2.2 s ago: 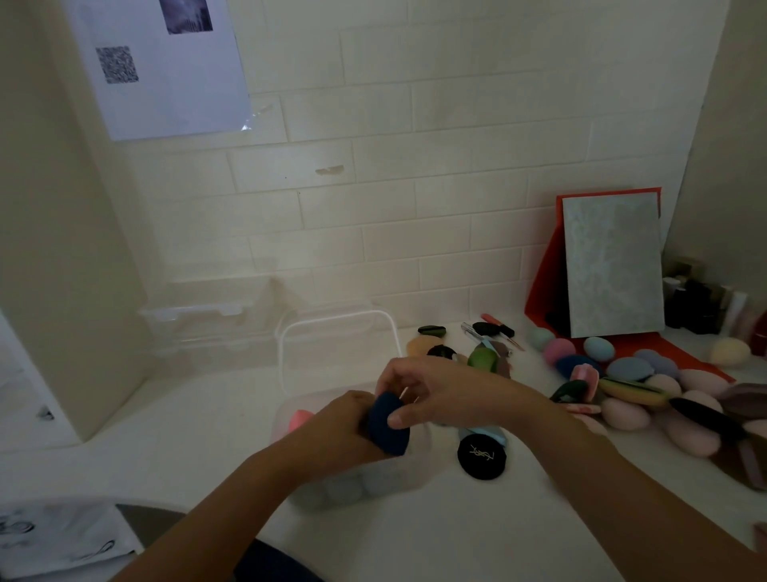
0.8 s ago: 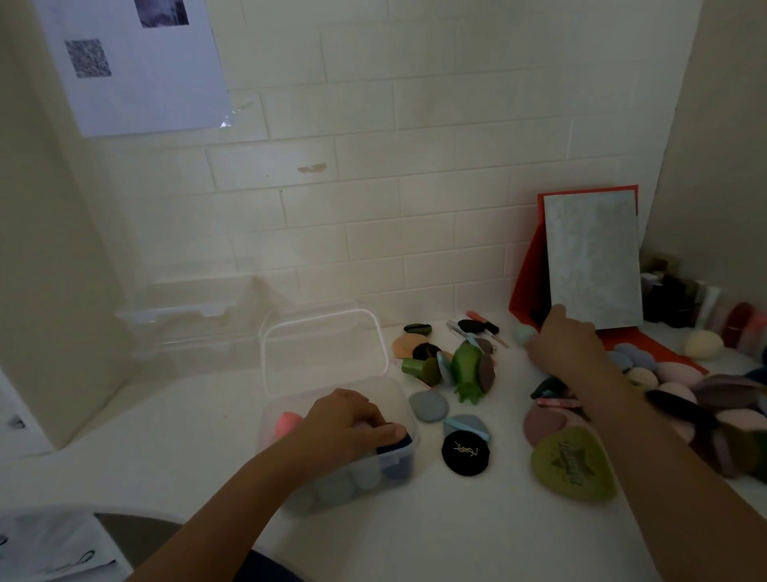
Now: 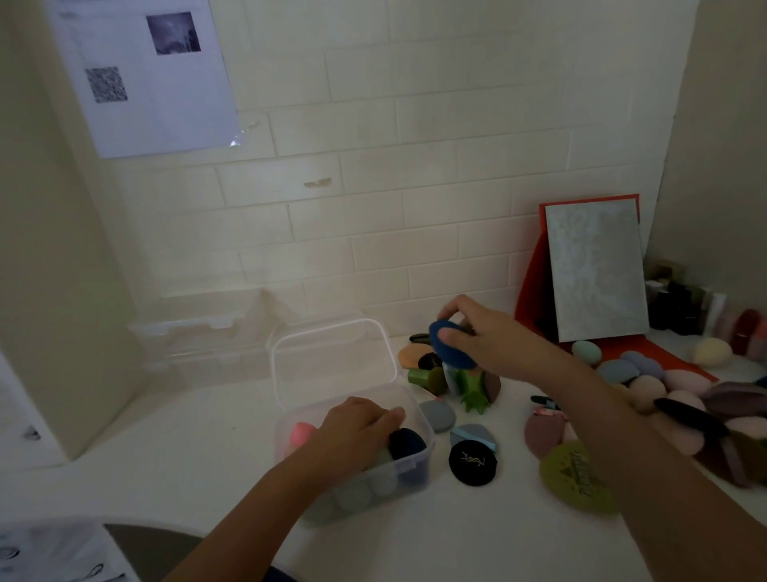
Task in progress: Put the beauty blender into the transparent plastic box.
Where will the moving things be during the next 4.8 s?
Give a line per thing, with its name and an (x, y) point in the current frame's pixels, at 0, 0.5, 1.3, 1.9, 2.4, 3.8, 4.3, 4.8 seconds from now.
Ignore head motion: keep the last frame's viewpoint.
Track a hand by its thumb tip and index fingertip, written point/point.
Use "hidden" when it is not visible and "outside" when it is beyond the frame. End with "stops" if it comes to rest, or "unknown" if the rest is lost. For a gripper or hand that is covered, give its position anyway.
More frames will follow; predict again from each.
clear plastic box with hinged lid: (355, 456) (356, 458) (356, 461) (362, 462) (365, 462) (369, 467) (371, 472) (373, 456)
navy blue beauty blender: (409, 454) (408, 452) (418, 488) stops
dark blue beauty blender: (452, 343) (412, 372) (402, 426) (416, 442) (415, 452) hidden (411, 474) (414, 491)
rose pink beauty blender: (547, 361) (547, 361) (547, 361) (545, 366) (544, 370) (396, 424) (401, 439) (407, 459)
left hand: (396, 410)/(396, 429) (392, 425)/(402, 435) (416, 438)/(390, 431) (409, 431)/(417, 413) (423, 425)/(422, 433) (426, 461)/(413, 458) (426, 458)/(415, 426) (330, 424)/(312, 374)
right hand: (435, 329)/(436, 319) (395, 375)/(397, 348) (411, 413)/(398, 420) (435, 345)/(445, 345) (543, 360)/(557, 350) (392, 405)/(399, 403) (420, 417)/(411, 420) (421, 400)/(405, 392)

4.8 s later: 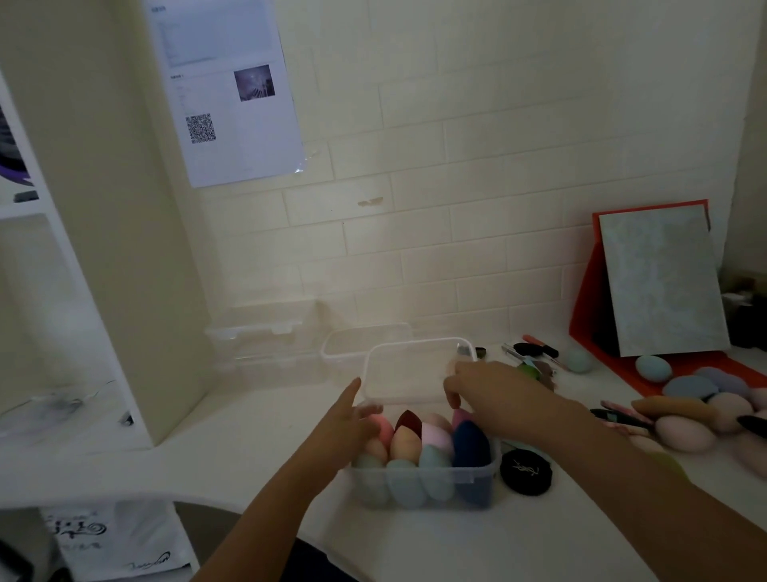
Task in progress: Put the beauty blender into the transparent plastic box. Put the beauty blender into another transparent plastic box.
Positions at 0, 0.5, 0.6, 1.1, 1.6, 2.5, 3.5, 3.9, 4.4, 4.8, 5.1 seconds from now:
clear plastic box with hinged lid: (422, 458) (420, 478) (421, 475) (404, 462) (401, 461) (350, 421) (338, 391) (372, 362) (369, 344) (357, 344) (363, 356)
clear plastic box with hinged lid: (366, 352) (366, 352) (366, 352) (366, 352) (366, 352) (366, 352) (373, 336) (437, 272) (437, 284) (405, 331) (388, 396)
navy blue beauty blender: (473, 478) (473, 478) (473, 478) (473, 478) (434, 461) (377, 438) (369, 399) (401, 376) (399, 358) (397, 361) (394, 363)
dark blue beauty blender: (470, 444) (470, 444) (470, 444) (470, 444) (421, 423) (368, 401) (360, 366) (399, 347) (397, 333) (397, 337) (397, 340)
rose pink beauty blender: (463, 419) (463, 419) (463, 419) (463, 419) (416, 403) (352, 382) (333, 337) (382, 321) hidden hidden hidden
left hand: (380, 424)/(363, 377) (368, 444)/(362, 396) (363, 439)/(355, 394) (306, 383)/(328, 365) (414, 463)/(397, 381) (338, 450)/(347, 382) (328, 409)/(342, 393) (361, 385)/(370, 361) (362, 365)/(368, 348) (364, 378)/(348, 339) (357, 430)/(324, 361)
right hand: (470, 404)/(453, 397) (450, 344)/(478, 319) (458, 336)/(464, 324) (453, 469)/(401, 389) (421, 497)/(389, 400) (411, 425)/(397, 386) (402, 350)/(401, 335) (457, 300)/(474, 283) (459, 310)/(475, 291) (436, 356)/(451, 336) (423, 430)/(442, 406)

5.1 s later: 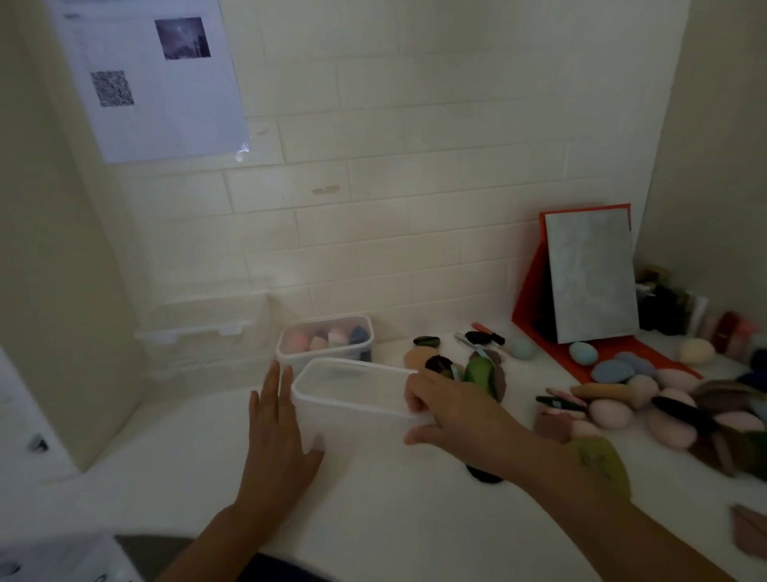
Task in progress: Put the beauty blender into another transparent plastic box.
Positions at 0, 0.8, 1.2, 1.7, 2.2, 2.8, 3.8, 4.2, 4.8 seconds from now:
clear plastic box with hinged lid: (362, 406) (365, 486) (371, 453) (372, 452) (376, 460) (384, 435) (383, 427) (389, 431) (401, 432)
pale green beauty blender: (520, 347) (520, 347) (520, 347) (520, 347) (520, 347) (520, 347) (444, 363) (397, 372) (366, 441)
left hand: (325, 435)/(286, 368) (369, 547)/(359, 490) (367, 469)/(366, 436) (381, 460)/(374, 437) (338, 356)/(335, 349) (358, 394)/(335, 363) (365, 406)/(334, 376) (334, 385)/(347, 397) (355, 426)/(363, 393)
right hand: (398, 436)/(416, 411) (424, 499)/(429, 477) (413, 469)/(381, 412) (422, 451)/(408, 405) (429, 471)/(434, 446) (432, 454)/(441, 438) (530, 352)/(542, 338) (386, 387)/(383, 362) (363, 421)/(359, 407)

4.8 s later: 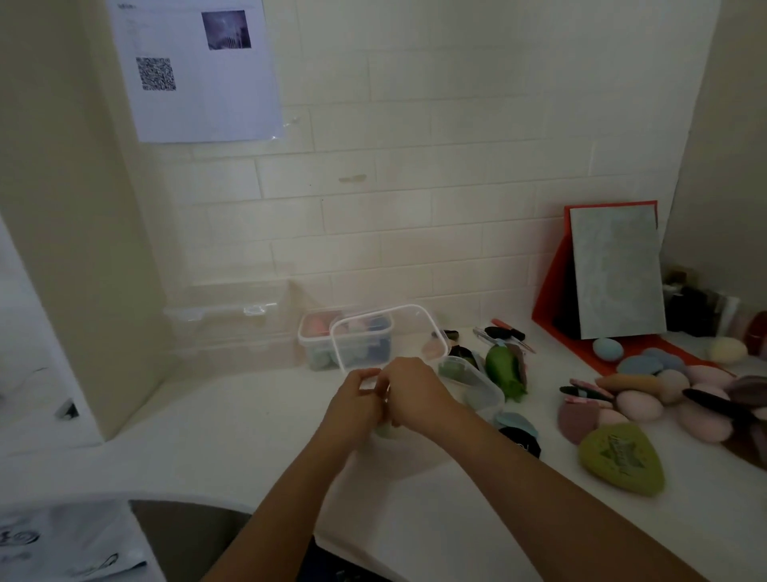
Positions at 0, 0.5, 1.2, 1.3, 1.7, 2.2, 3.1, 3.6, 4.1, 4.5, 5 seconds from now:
clear plastic box with hinged lid: (422, 414) (423, 414) (423, 417) (424, 416) (423, 415) (427, 414) (433, 417) (432, 412) (463, 393) (515, 379) (551, 358)
pale green beauty blender: (386, 422) (378, 420) (379, 414) (379, 414) (380, 415) (380, 416) (378, 422) (379, 420) (410, 397) (465, 378) (500, 363)
light mint blue beauty blender: (608, 349) (608, 349) (586, 330) (583, 327) (570, 316) (411, 365) (397, 409) (389, 433) (421, 420) (475, 403) (516, 380)
tan and olive flat puff: (630, 383) (630, 383) (630, 383) (630, 383) (630, 383) (630, 383) (630, 383) (630, 383) (630, 383) (636, 384) (665, 391)
left hand: (376, 405)/(384, 375) (368, 409)/(381, 378) (371, 407)/(383, 377) (372, 406)/(383, 376) (371, 407)/(383, 376) (374, 404)/(381, 375) (398, 406)/(389, 374) (387, 419)/(384, 376) (418, 407)/(412, 351) (472, 391)/(464, 340) (503, 364)/(494, 318)
right hand: (384, 402)/(379, 390) (495, 341)/(490, 336) (597, 370)/(590, 356) (594, 365)/(595, 363) (554, 319)/(565, 308) (414, 373)/(413, 346) (390, 433)/(389, 417) (499, 362)/(501, 361) (611, 369)/(623, 346) (630, 365)/(635, 374) (624, 402)/(609, 377)

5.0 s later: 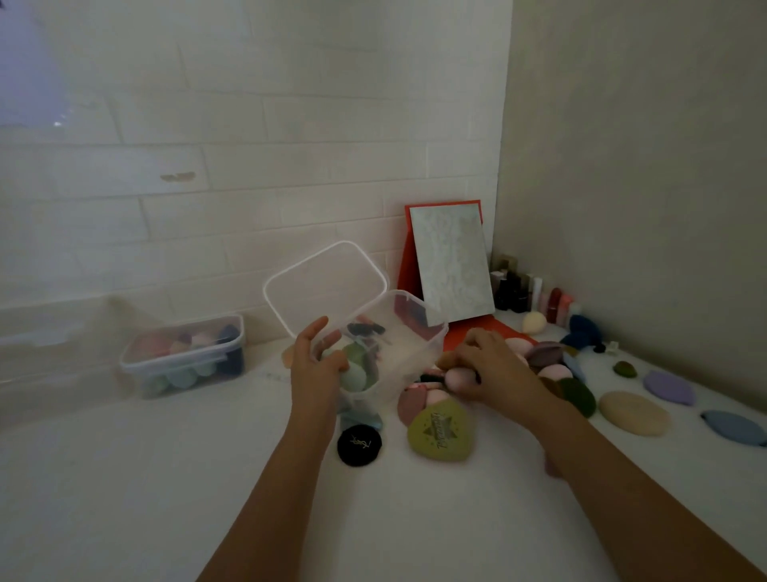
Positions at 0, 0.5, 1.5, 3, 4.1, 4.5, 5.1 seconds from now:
clear plastic box with hinged lid: (383, 350) (385, 362) (376, 359) (365, 351) (388, 360) (386, 362) (358, 347)
pale green beauty blender: (336, 362) (332, 368) (325, 361) (314, 361) (335, 358) (329, 359) (302, 359)
light mint blue beauty blender: (352, 377) (348, 386) hidden (333, 379) (353, 380) (349, 379) (328, 369)
pale pink beauty blender: (461, 380) (466, 320) (361, 388) (348, 397) (362, 402) (359, 403) (346, 386)
peach pink beauty blender: (493, 390) (493, 390) (493, 390) (493, 390) (349, 344) (342, 345) (317, 341)
left hand: (341, 362)/(330, 318) (339, 371)/(332, 324) (338, 369)/(330, 318) (322, 366)/(304, 317) (353, 364)/(336, 313) (356, 343)/(335, 315) (319, 342)/(296, 320)
right hand: (450, 380)/(440, 360) (451, 315)/(458, 307) (358, 390)/(341, 372) (471, 363)/(473, 353) (356, 352)/(346, 327) (353, 343)/(351, 331) (420, 348)/(435, 354)

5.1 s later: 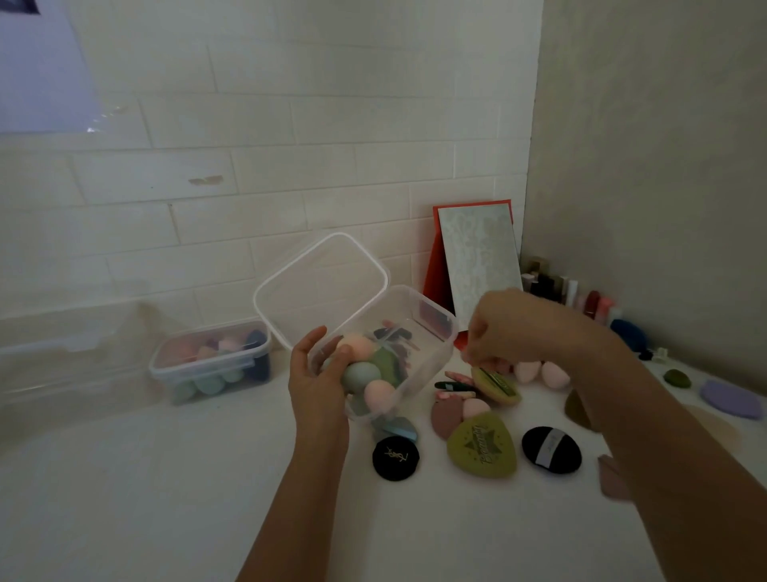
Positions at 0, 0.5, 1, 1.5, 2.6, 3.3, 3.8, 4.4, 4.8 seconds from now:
clear plastic box with hinged lid: (393, 354) (391, 353) (394, 353) (404, 359) (432, 370) (423, 366) (427, 366) (384, 389) (326, 482)
pale green beauty blender: (334, 366) (335, 367) (336, 368) (347, 365) (368, 369) (364, 372) (365, 370) (315, 388) (246, 466)
light mint blue beauty blender: (362, 377) (364, 377) (364, 377) (376, 379) (388, 396) (385, 395) (386, 392) (337, 415) (258, 502)
pale pink beauty blender: (381, 395) (380, 391) (382, 392) (391, 399) (402, 418) (400, 413) (401, 413) (350, 438) (265, 533)
peach pink beauty blender: (356, 348) (357, 348) (358, 348) (370, 347) (395, 357) (397, 370) (398, 369) (355, 390) (287, 483)
pale pink beauty blender: (476, 409) (478, 408) (485, 374) (407, 346) (409, 384) (425, 390) (427, 391) (381, 415) (311, 517)
pale pink beauty blender: (527, 368) (527, 368) (527, 368) (527, 368) (527, 368) (527, 368) (522, 355) (433, 309) (343, 457)
left hand: (351, 348)/(328, 326) (358, 358)/(325, 328) (358, 361)/(328, 328) (371, 360)/(342, 319) (403, 375)/(366, 311) (390, 377)/(347, 322) (390, 375)/(349, 317) (341, 395)/(309, 327) (269, 474)/(265, 397)
right hand: (460, 355)/(478, 362) (473, 408)/(482, 399) (488, 381)/(484, 361) (402, 363)/(388, 331) (396, 387)/(402, 364) (527, 316)/(516, 315) (521, 352)/(515, 349) (420, 283)/(409, 276) (329, 432)/(319, 431)

